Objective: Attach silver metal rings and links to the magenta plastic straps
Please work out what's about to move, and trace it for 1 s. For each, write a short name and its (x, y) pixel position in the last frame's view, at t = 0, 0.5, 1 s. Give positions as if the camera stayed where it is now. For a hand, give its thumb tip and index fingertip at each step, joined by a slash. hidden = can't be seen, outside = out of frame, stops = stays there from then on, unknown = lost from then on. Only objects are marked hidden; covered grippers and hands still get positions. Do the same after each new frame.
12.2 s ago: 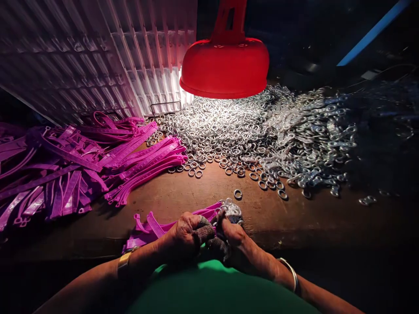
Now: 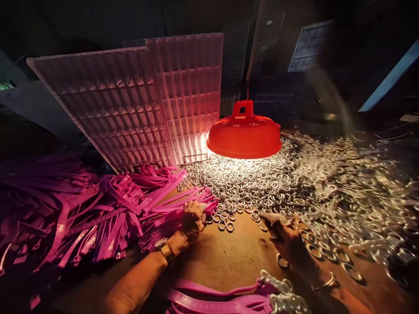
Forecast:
magenta plastic strap: (196, 206) (189, 213) (150, 217)
left hand: (201, 207)/(203, 207) (192, 206)/(198, 203) (156, 213)/(154, 213)
right hand: (275, 230)/(265, 223) (271, 239)/(262, 227) (268, 236)/(260, 226)

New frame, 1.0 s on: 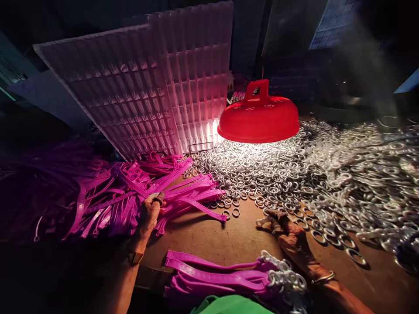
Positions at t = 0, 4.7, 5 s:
right hand: (271, 221)/(264, 212) (230, 225)/(228, 224) (234, 198)/(236, 200)

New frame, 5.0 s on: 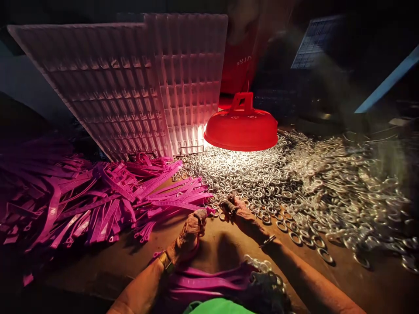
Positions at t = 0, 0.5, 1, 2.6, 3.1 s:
magenta plastic strap: (195, 237) (203, 236) (203, 244) (176, 272) (180, 274)
silver metal ring: (223, 215) (217, 206) (217, 208) (231, 282) hidden
left hand: (202, 214)/(206, 222) (213, 219)/(203, 226) (223, 229)/(217, 236) unknown
right hand: (222, 202)/(223, 204) (216, 216)/(213, 213) (219, 220)/(218, 223) (235, 294)/(236, 311) outside/(226, 300)

